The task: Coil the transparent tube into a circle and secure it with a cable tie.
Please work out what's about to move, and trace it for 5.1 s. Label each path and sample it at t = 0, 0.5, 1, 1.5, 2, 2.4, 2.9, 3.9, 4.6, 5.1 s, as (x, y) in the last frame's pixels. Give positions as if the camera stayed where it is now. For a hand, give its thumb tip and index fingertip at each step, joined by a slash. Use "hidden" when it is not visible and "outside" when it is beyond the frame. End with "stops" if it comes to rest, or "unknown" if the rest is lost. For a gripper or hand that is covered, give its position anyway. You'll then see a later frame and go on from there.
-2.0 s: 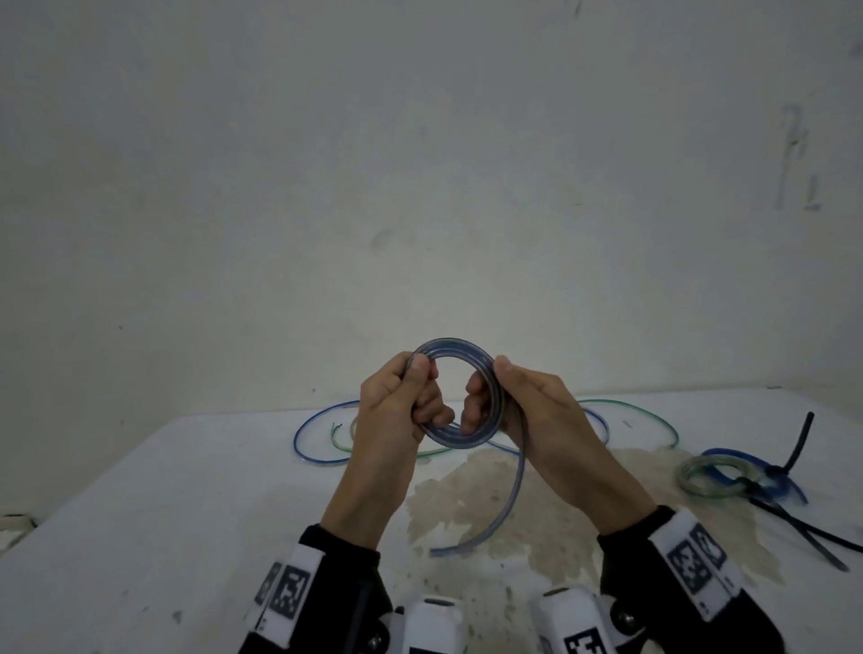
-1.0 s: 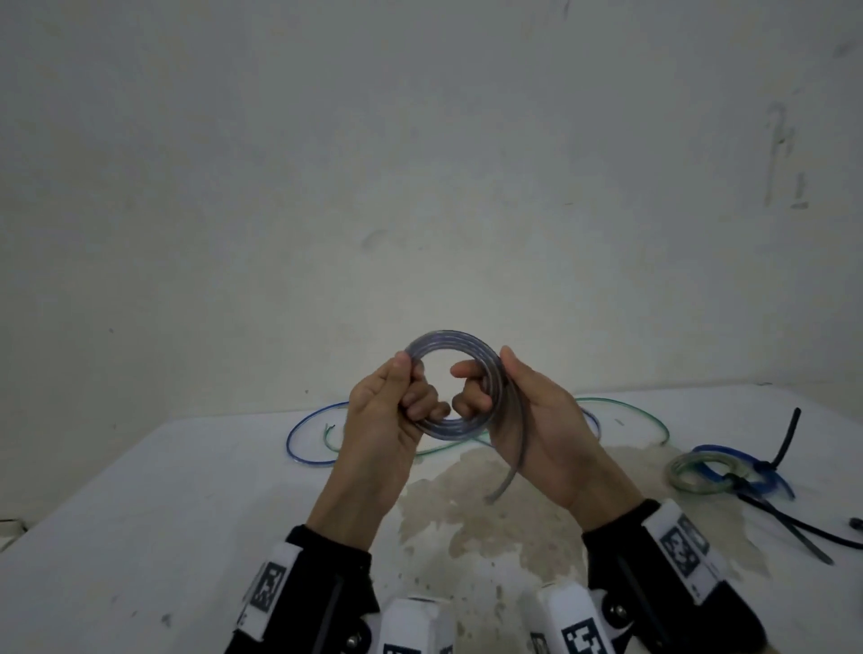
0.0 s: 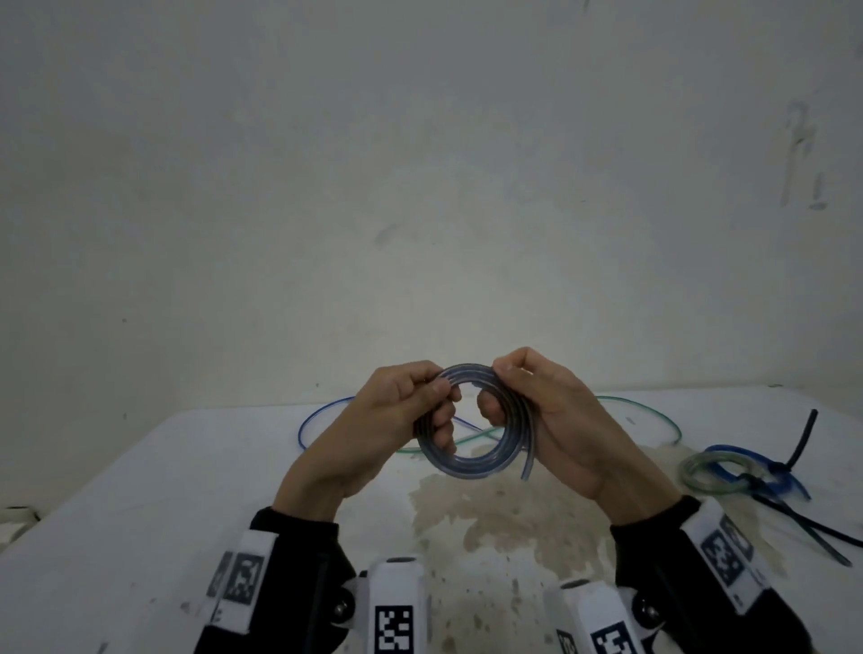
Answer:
transparent tube: (472, 421) (468, 397) (468, 435) (464, 417) (489, 449) (608, 487) (630, 488) (472, 401) (494, 439) (488, 425)
black cable tie: hidden hidden hidden hidden outside outside outside (508, 398) (490, 372) (494, 376)
left hand: (449, 381)/(457, 402) (432, 364)/(452, 380) (459, 383)/(454, 408) (444, 367)/(444, 395) (477, 418)/(490, 429) (578, 428)/(592, 465) (592, 430)/(609, 467) (446, 360)/(455, 394) (465, 389)/(480, 425) (453, 390)/(474, 398)
right hand: (499, 360)/(505, 375) (494, 373)/(483, 335) (482, 387)/(457, 367) (488, 382)/(477, 416) (498, 405)/(511, 444) (609, 435)/(627, 476) outside (529, 403)/(534, 403) (489, 385)/(488, 405) (491, 385)/(497, 404)

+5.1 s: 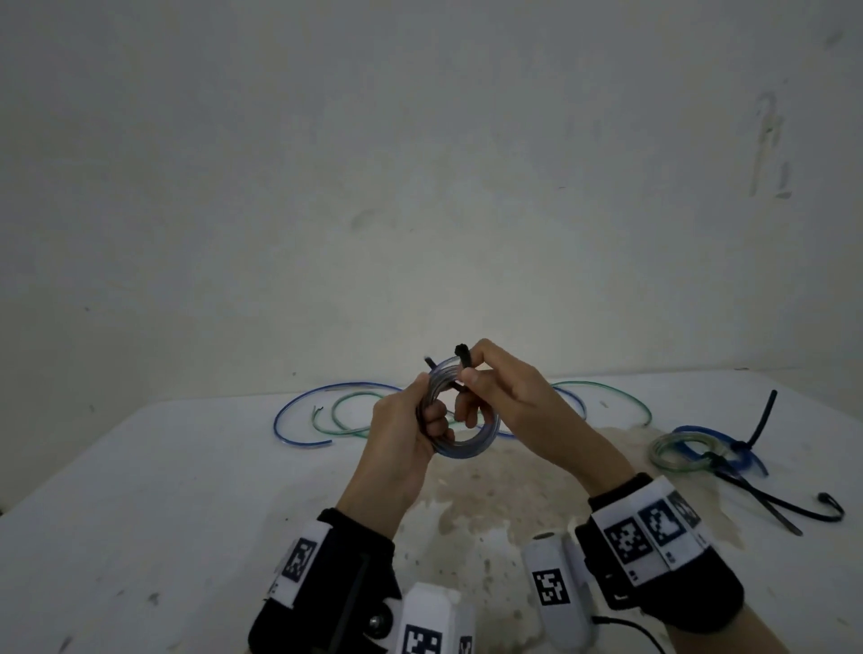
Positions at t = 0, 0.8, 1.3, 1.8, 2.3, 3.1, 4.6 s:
transparent tube: (460, 410) (470, 416) (466, 422) (464, 414) (473, 423) (459, 419) (432, 331)
black cable tie: (460, 359) (460, 356) (445, 351) (446, 364) (464, 380) (481, 352) (475, 346)
left hand: (425, 375)/(446, 384) (447, 358)/(457, 388) (441, 360)/(457, 374) (435, 382)/(449, 367) (454, 373)/(459, 392) (459, 357)/(471, 366) (454, 357)/(451, 374)
right hand: (462, 370)/(469, 389) (469, 345)/(456, 366) (458, 347)/(450, 371) (453, 357)/(474, 387) (465, 357)/(459, 361) (506, 323)/(503, 317) (476, 346)/(485, 368)

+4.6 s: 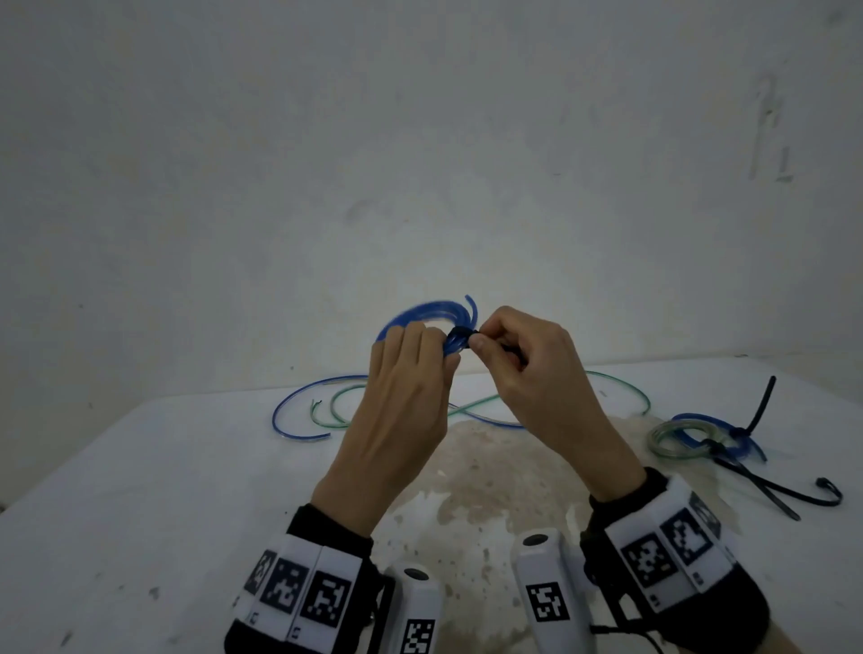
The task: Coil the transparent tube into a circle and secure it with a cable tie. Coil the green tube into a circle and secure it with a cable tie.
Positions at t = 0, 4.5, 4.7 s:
transparent tube: (426, 321) (741, 469) (741, 469)
black cable tie: (467, 334) hidden (772, 428)
green tube: (472, 405) hidden (520, 361)

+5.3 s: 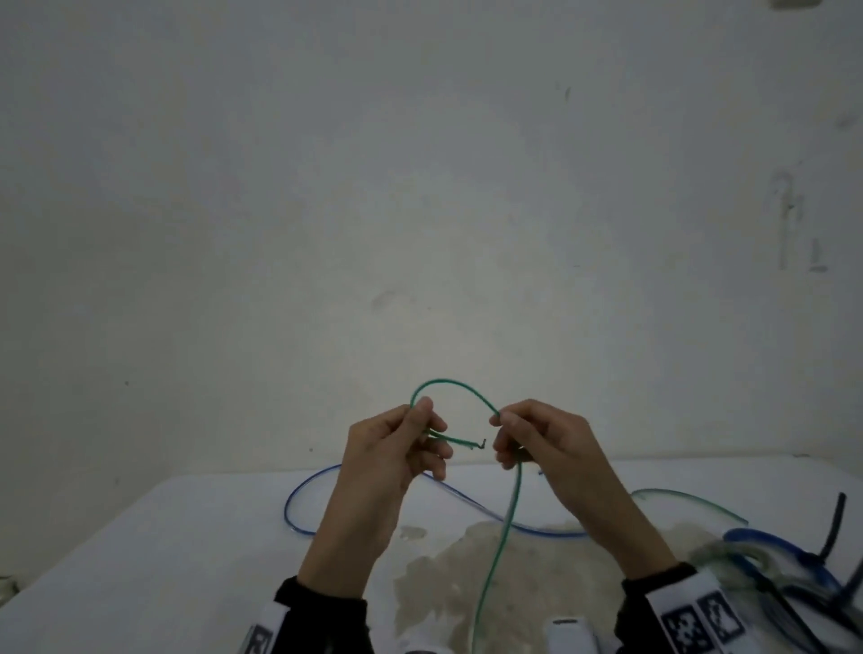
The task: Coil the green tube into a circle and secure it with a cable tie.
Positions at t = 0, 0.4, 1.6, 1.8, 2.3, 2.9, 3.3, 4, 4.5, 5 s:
green tube: (496, 413) (469, 397) (463, 427) (474, 451) (465, 486) (454, 469) (435, 443) (466, 485) (454, 458) (465, 480)
left hand: (427, 400)/(447, 428) (399, 407)/(419, 418) (433, 421)/(454, 440) (446, 430)/(442, 421) (457, 445)/(465, 446) (445, 437)/(446, 432) (417, 418)/(412, 413) (435, 434)/(469, 469) (431, 425)/(438, 453) (431, 434)/(454, 460)
right hand: (503, 418)/(493, 433) (488, 421)/(467, 433) (492, 419)/(473, 418) (492, 426)/(477, 435) (470, 449)/(478, 452) (480, 424)/(483, 437) (476, 417)/(478, 431) (472, 447)/(457, 436) (474, 432)/(452, 435) (471, 441)/(470, 466)

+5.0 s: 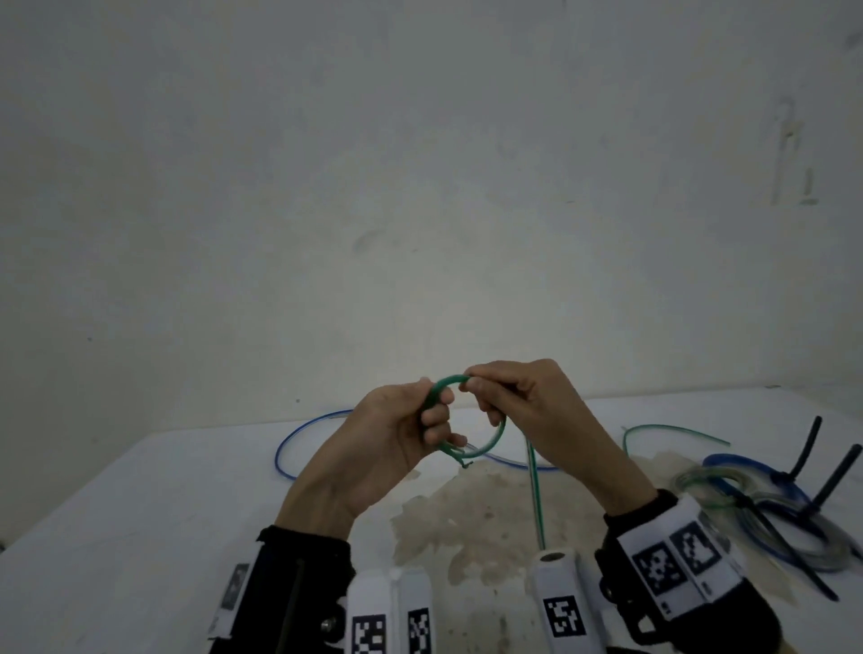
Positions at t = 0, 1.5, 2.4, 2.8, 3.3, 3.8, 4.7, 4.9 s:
green tube: (465, 417) (442, 365) (428, 370) (445, 422) (444, 414) (438, 395) (441, 399) (452, 427)
left hand: (428, 373)/(454, 397) (394, 344)/(409, 371) (381, 331)/(402, 371) (430, 358)/(452, 398) (445, 369)/(442, 392) (428, 348)/(435, 368) (418, 364)/(428, 393) (438, 383)/(445, 404)
right hand: (470, 378)/(470, 403) (482, 361)/(461, 367) (462, 371)/(444, 378) (470, 394)/(471, 419) (471, 379)/(452, 388) (479, 362)/(442, 396) (467, 378)/(457, 399) (467, 390)/(463, 416)

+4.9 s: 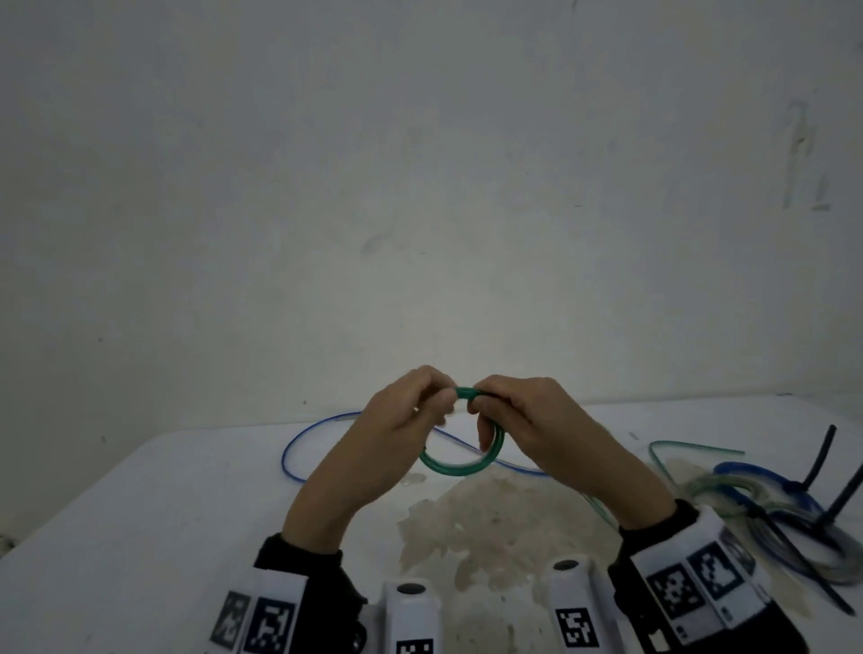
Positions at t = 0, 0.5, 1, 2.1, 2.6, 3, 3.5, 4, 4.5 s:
green tube: (461, 432) (401, 369) (468, 368) (403, 361) (419, 369) (438, 426) (435, 392) (432, 387) (454, 389)
left hand: (447, 387)/(454, 408) (361, 350)/(383, 369) (430, 359)/(459, 369) (358, 361)/(379, 374) (371, 345)/(389, 376) (428, 377)/(423, 416) (394, 351)/(406, 383) (379, 351)/(400, 381) (400, 365)/(436, 388)
right hand: (476, 394)/(472, 420) (451, 377)/(420, 376) (500, 356)/(480, 367) (457, 388)/(433, 400) (488, 367)/(469, 375) (505, 346)/(485, 314) (480, 368)/(458, 373) (459, 379)/(454, 385) (483, 379)/(477, 390)

